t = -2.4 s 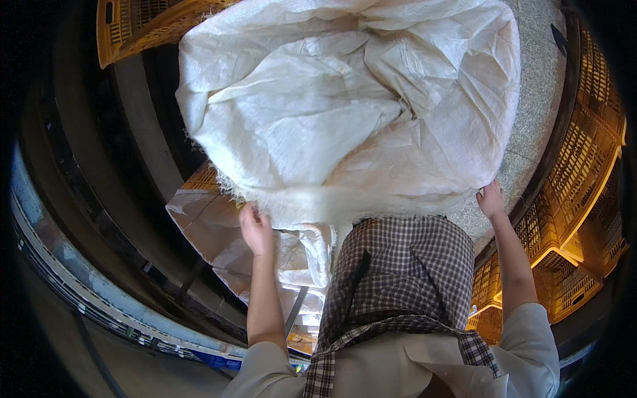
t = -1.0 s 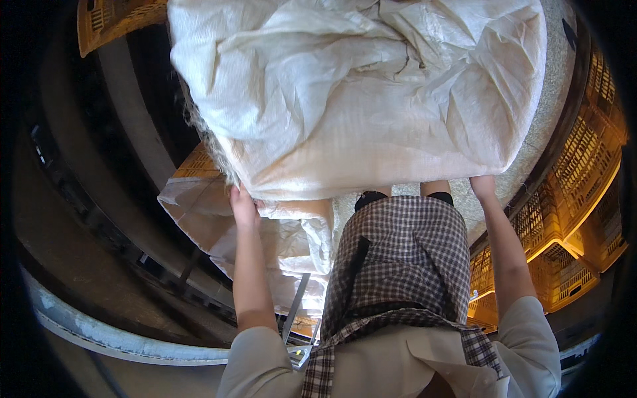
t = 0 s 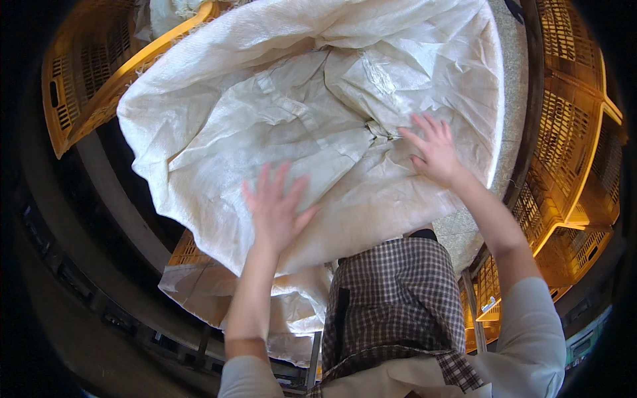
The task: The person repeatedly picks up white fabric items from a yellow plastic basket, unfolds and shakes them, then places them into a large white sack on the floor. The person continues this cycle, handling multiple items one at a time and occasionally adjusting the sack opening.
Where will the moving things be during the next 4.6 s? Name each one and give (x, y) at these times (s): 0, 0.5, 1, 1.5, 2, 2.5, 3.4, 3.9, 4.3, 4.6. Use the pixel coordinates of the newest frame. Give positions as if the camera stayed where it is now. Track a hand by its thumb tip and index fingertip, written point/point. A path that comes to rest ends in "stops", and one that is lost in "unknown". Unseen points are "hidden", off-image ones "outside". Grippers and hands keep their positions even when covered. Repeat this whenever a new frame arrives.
white woven sack: (323, 129) (311, 135) (257, 160) (198, 204) (194, 207) (128, 182) stops
yellow plastic basket: hidden hidden hidden (255, 141) (315, 257) (97, 81) stops
white woven sack: (174, 12) (174, 12) (174, 12) (174, 12) (174, 12) (174, 12) (138, 16) outside outside outside
yellow plastic basket: (105, 65) (105, 65) (105, 65) (105, 65) (105, 65) (105, 65) (118, 25) outside outside outside
left hand: (296, 208)/(282, 181) (258, 191)/(244, 170) (144, 225)/(135, 228) (226, 244)/(210, 236) (295, 253)/(282, 242) (252, 164)/(233, 154) (136, 97)/(147, 92) (378, 33)/(387, 42) (308, 65)/(308, 40) (325, 54)/(321, 25)
right hand: (424, 151)/(413, 127) (456, 112)/(466, 91) (409, 170)/(402, 154) (264, 236)/(268, 217) (281, 232)/(296, 208) (347, 84)/(347, 89) outside outside (464, 0)/outside outside

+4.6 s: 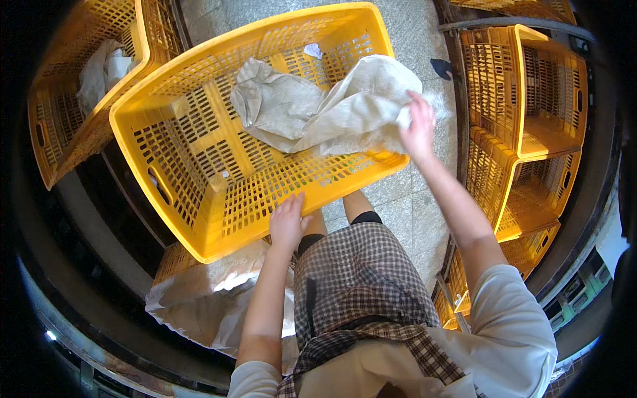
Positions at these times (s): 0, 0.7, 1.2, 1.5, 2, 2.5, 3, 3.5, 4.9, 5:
white woven sack: (333, 109) (299, 153) (294, 117) (255, 135) (235, 93) (259, 115) (266, 99) (267, 144) (298, 108) (287, 123)
left hand: (308, 218)/(301, 198) (229, 240)/(243, 217) (171, 224)/(163, 217) (135, 224)/(142, 215) (100, 118)/(113, 117) (106, 181)/(103, 186) (207, 237)/(204, 222) (219, 279)/(215, 269) (215, 117)/(217, 92) (187, 116)/(187, 98)
right hand: (397, 120)/(404, 108) (367, 171)/(386, 134) (471, 17)/(467, 5) (443, 68)/(442, 76) outside (425, 44)/(423, 42) (375, 109)/(370, 106) (410, 159)/(414, 153) (358, 130)/(348, 118) (360, 120)/(357, 110)

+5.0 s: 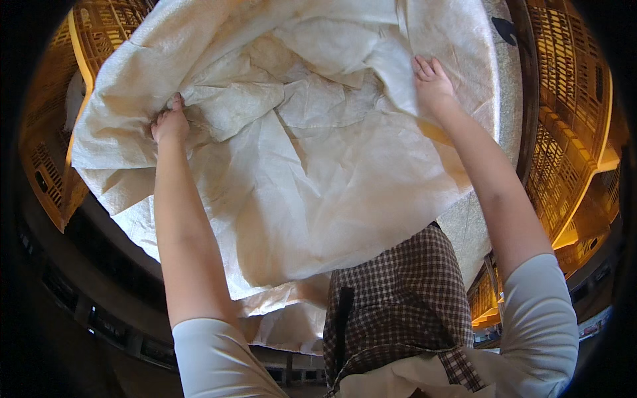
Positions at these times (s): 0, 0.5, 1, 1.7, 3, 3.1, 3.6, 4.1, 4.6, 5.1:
white woven sack: (299, 139) (257, 132) (235, 160) (176, 235) (89, 225) stops
yellow plastic basket: hidden hidden hidden (230, 125) (81, 174) stops
white woven sack: (75, 99) (75, 99) (75, 99) (75, 99) (60, 80) (61, 75) outside outside hidden hidden
yellow plastic basket: (60, 129) (60, 129) (60, 129) (60, 129) (59, 94) (62, 85) outside outside outside outside
left hand: (184, 116)/(181, 94) (235, 211)/(226, 193) (161, 237)/(154, 235) (252, 264)/(238, 257) (109, 112)/(98, 112) (113, 103)/(103, 105) outside (185, 17)/(186, 16) outside unknown
right hand: (413, 94)/(407, 79) (475, 88)/(485, 72) (439, 133)/(426, 113) (258, 243)/(262, 225) outside outside outside outside unknown

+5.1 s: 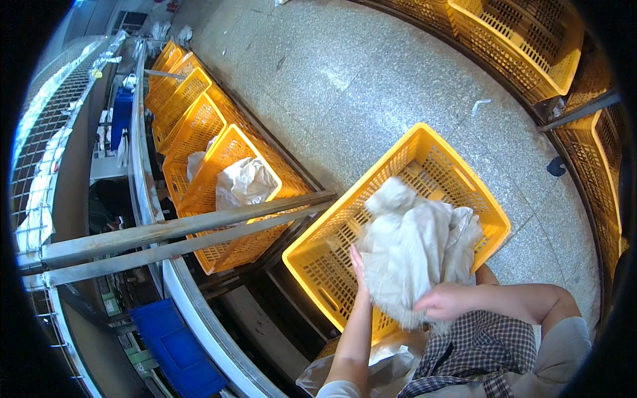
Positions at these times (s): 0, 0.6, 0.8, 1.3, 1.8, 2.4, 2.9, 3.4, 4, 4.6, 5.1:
white woven sack: (413, 254) (407, 226) (404, 229) (381, 239) (381, 225) (377, 229) (387, 254) (393, 253) (404, 257) (397, 247) (384, 248)
left hand: (377, 255)/(356, 244) (346, 304)/(343, 294) (326, 314)/(326, 310) (277, 304)/(278, 299) (289, 266)/(281, 266) (368, 294)/(354, 278) (371, 361)/(370, 356) (349, 345)/(350, 341) (343, 332)/(343, 331) (372, 274)/(366, 258) (363, 294)/(352, 284)
right hand: (428, 312)/(416, 310) (497, 152)/(493, 142) (489, 157)/(486, 150) (471, 122)/(464, 129) (429, 128)/(428, 128) (449, 209)/(460, 203) (466, 204)/(459, 207) (513, 217)/(516, 209) (520, 210)/(519, 210) (443, 260)/(426, 252) (479, 191)/(480, 172)

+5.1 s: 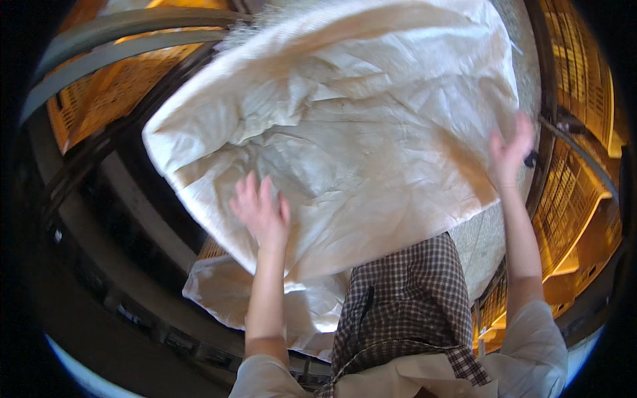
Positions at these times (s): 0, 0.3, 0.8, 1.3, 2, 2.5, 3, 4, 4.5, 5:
white woven sack: (338, 134) (322, 154) (213, 196) (217, 196) (170, 193) stops
yellow plastic basket: hidden hidden (279, 117) (273, 129) hidden hidden hidden hidden hidden hidden
white woven sack: (137, 2) (137, 2) (137, 2) (137, 2) (137, 2) (137, 2) (137, 2) outside outside outside
yellow plastic basket: (114, 80) (114, 80) (114, 80) (114, 80) (114, 80) (114, 80) (109, 16) (128, 12) outside outside
left hand: (278, 197)/(263, 179) (230, 216)/(222, 212) (173, 218)/(161, 219) (317, 246)/(296, 233) (310, 235)/(290, 220) (281, 96)/(274, 94) (267, 63)/(271, 68) outside outside outside
right hand: (495, 131)/(512, 115) (481, 126)/(480, 121) (283, 224)/(291, 211) (277, 213)/(282, 199) (395, 135)/(399, 138) outside/(294, 3) outside outside unknown

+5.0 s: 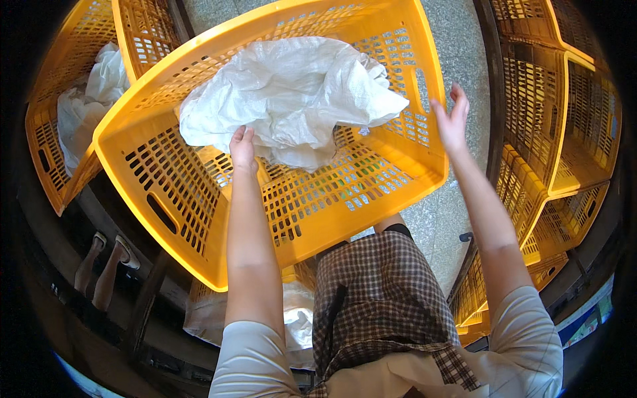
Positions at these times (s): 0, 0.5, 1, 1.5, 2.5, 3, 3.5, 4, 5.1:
white woven sack: (289, 99) (292, 115) (331, 114) (382, 143) (295, 147) (250, 86) (275, 123) (271, 117) (291, 156)
left hand: (254, 127)/(250, 123) (310, 229)/(293, 200) (353, 170)/(373, 163) (272, 170)/(244, 151) (150, 244)/(154, 243) (88, 121)/(76, 123) (125, 183)/(137, 175) (228, 249)/(210, 222) (229, 280)/(230, 277)
right hand: (433, 100)/(445, 90) (344, 149)/(348, 133) (425, 200)/(463, 159) (508, 249)/(497, 241) (463, 123)/(458, 119) outside (431, 42)/(420, 45) (404, 100)/(392, 102) (440, 173)/(436, 170)

